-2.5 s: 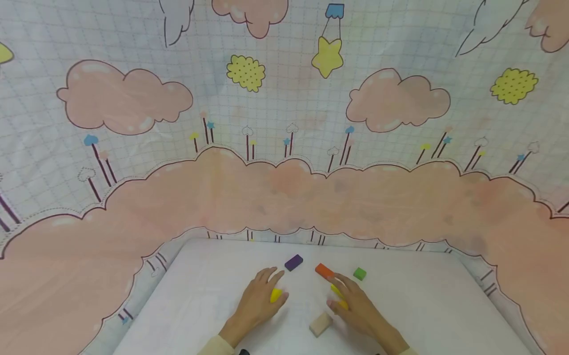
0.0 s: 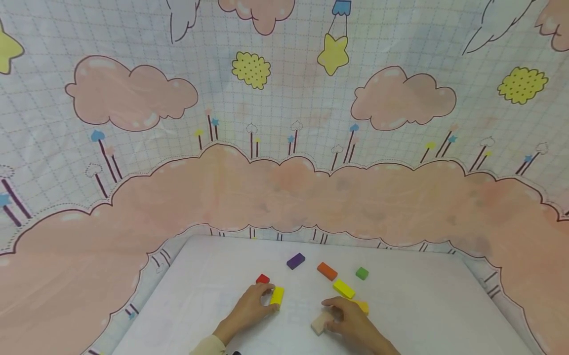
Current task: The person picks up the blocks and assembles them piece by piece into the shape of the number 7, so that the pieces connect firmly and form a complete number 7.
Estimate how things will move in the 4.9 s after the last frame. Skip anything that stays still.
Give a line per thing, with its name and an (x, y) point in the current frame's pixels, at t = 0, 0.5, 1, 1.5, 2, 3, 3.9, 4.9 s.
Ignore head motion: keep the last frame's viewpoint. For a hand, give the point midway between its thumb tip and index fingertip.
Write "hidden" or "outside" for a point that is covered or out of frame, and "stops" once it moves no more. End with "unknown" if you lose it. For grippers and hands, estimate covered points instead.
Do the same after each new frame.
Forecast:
yellow block: (277, 296) (279, 295) (278, 294) (276, 295) (276, 296) (285, 304) (292, 311) (296, 314)
natural wood block: (322, 322) (323, 321) (323, 320) (324, 319) (324, 314) (328, 303) (317, 301) (314, 303)
long yellow-orange block: (362, 307) (362, 307) (362, 307) (362, 307) (365, 295) (365, 291) stops
left hand: (271, 298) (272, 296) (272, 296) (271, 297) (271, 298) (281, 306) (287, 313) (292, 316)
right hand: (315, 315) (317, 315) (319, 319) (319, 318) (319, 312) (323, 302) (313, 300) (309, 301)

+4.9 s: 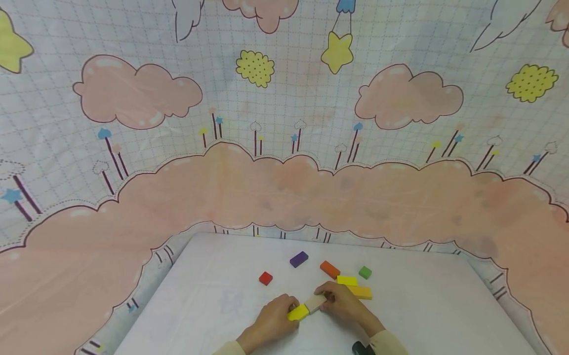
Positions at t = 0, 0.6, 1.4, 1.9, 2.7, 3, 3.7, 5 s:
yellow block: (298, 313) (298, 312) (298, 315) (302, 316) (313, 317) (315, 322) (318, 329) (321, 333)
natural wood block: (316, 303) (316, 303) (316, 303) (319, 303) (325, 301) (326, 304) (327, 308) (330, 310)
left hand: (294, 315) (292, 311) (289, 317) (294, 318) (305, 319) (307, 324) (310, 331) (316, 327)
right hand: (311, 300) (311, 300) (315, 300) (317, 300) (323, 298) (323, 300) (322, 304) (324, 307)

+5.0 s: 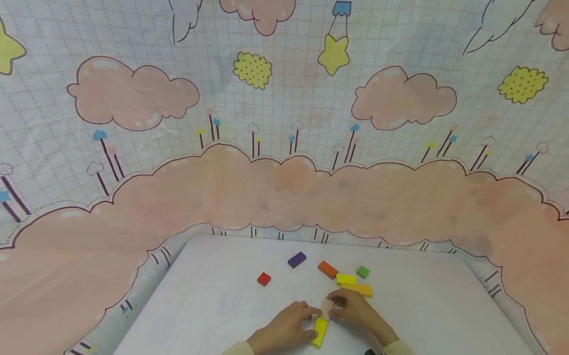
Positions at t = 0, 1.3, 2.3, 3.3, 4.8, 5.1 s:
long yellow-orange block: (357, 290) (357, 290) (356, 292) (356, 292) (350, 297) (347, 297)
right hand: (321, 306) (339, 292) (358, 289) (358, 294) (351, 296) (348, 297)

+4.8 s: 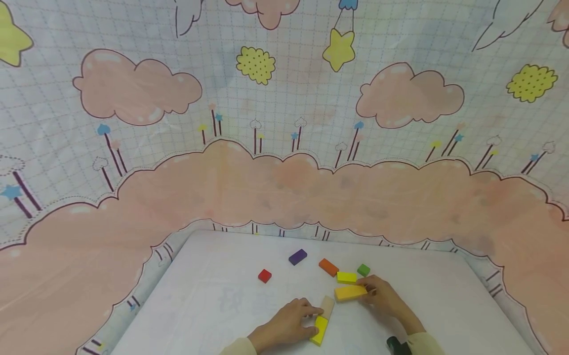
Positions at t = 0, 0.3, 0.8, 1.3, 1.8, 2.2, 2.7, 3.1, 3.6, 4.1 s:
long yellow-orange block: (351, 293) (349, 292) (348, 294) (348, 295) (344, 291) (343, 291) (341, 291) stops
right hand: (352, 291) (349, 292) (349, 292) (348, 292) (345, 289) (344, 289) (342, 288) (341, 288) (334, 288) (334, 286)

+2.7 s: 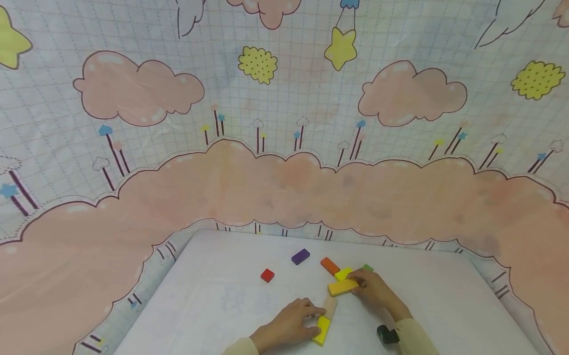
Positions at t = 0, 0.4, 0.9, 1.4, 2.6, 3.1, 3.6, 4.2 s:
yellow block: (344, 273) (343, 272) (341, 271) (341, 270) (338, 267) (336, 264) stops
orange block: (330, 266) (330, 265) (328, 263) (328, 262) (325, 260) (322, 257) stops
right hand: (344, 284) (344, 284) (337, 284) (337, 282) (335, 278) stops

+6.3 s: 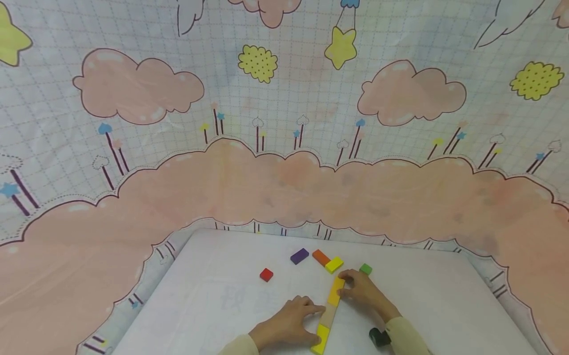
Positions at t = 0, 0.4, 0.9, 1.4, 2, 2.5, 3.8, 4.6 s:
left hand: (318, 324) (321, 320) (324, 314) stops
right hand: (332, 284) (332, 284) (333, 284) (332, 285) (338, 274) (337, 265) (331, 262) (331, 265)

